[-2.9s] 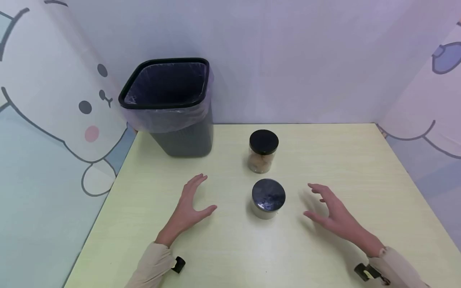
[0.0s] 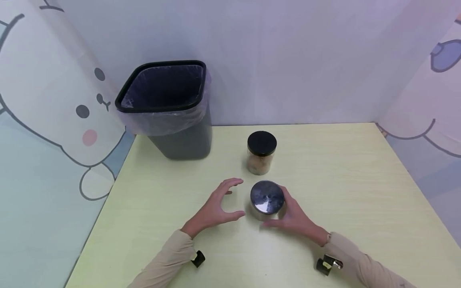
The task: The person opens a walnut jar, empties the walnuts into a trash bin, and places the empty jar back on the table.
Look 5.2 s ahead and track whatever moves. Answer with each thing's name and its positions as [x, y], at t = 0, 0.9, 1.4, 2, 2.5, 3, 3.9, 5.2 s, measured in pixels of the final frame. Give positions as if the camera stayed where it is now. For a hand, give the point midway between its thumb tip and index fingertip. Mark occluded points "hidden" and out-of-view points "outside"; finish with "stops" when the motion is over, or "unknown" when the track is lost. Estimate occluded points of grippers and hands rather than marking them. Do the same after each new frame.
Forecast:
clear plastic jar of walnuts: [266, 208] [271, 210] [276, 210] [277, 214] [277, 216] [277, 216] [274, 213] [278, 212]
round black jar lid: [267, 197] [265, 202] [264, 204] [258, 212] [255, 212] [256, 211] [255, 202] [259, 206]
left hand: [243, 199] [250, 204] [257, 211] [267, 216] [263, 217] [264, 214] [265, 199] [267, 210]
right hand: [268, 207] [271, 210] [273, 211] [270, 216] [270, 219] [269, 219] [264, 213] [272, 215]

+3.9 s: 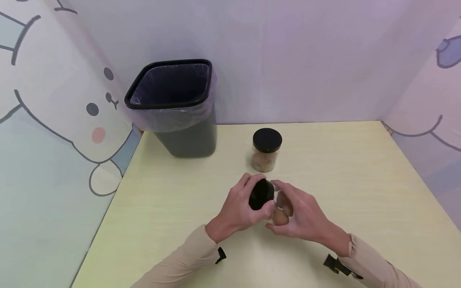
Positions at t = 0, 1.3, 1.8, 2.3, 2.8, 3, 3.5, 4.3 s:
clear plastic jar of walnuts: [279, 207] [283, 207] [285, 207] [286, 207] [286, 208] [287, 209] [287, 211] [288, 213]
round black jar lid: [261, 197] [265, 200] [266, 201] [268, 201] [267, 203] [267, 204] [267, 207] [268, 208]
left hand: [271, 193] [273, 204] [269, 209] [271, 206] [270, 211] [271, 208] [271, 215] [273, 213]
right hand: [270, 208] [278, 209] [279, 208] [281, 208] [280, 209] [281, 211] stops

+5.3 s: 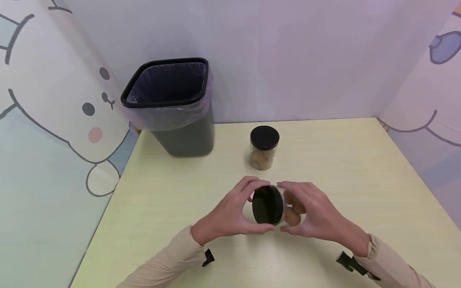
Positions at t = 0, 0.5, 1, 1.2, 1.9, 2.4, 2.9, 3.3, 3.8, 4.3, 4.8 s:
round black jar lid: [267, 206] [267, 205] [266, 207] [266, 206] [265, 208] [265, 208] [259, 208] [252, 208] [244, 208] [235, 208] [230, 209]
left hand: [273, 210] [269, 216] [270, 211] [271, 209] [270, 214] [269, 217] [265, 213] [258, 212] [250, 211] [243, 211] [238, 212]

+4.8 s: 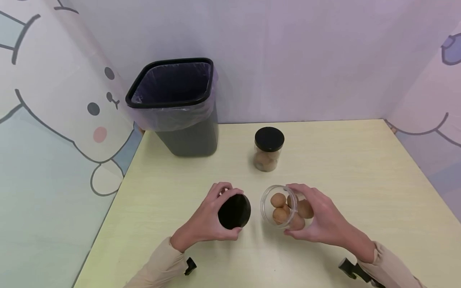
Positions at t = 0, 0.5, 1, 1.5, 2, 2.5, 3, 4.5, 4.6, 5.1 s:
clear plastic jar of walnuts: [286, 208] [288, 208] [287, 207] [288, 206] [289, 203] [290, 200] [295, 193] [296, 158] [295, 156] [288, 145]
round black jar lid: [234, 211] [232, 211] [230, 212] [228, 211] [226, 211] [226, 212] [222, 216] stops
left hand: [242, 215] [240, 214] [237, 215] [234, 213] [233, 215] [232, 216] [227, 205] [176, 158] [172, 155] [151, 140]
right hand: [288, 213] [289, 212] [289, 212] [289, 211] [291, 207] [292, 205] [296, 198] [298, 165] [297, 163] [291, 150]

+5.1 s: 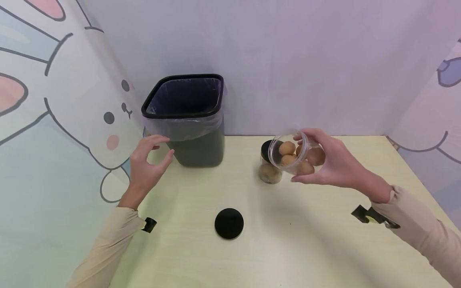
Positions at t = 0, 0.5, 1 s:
clear plastic jar of walnuts: [295, 154] [289, 141] [279, 133]
left hand: [166, 146] [151, 132] [145, 121]
right hand: [298, 159] [294, 144] [283, 136]

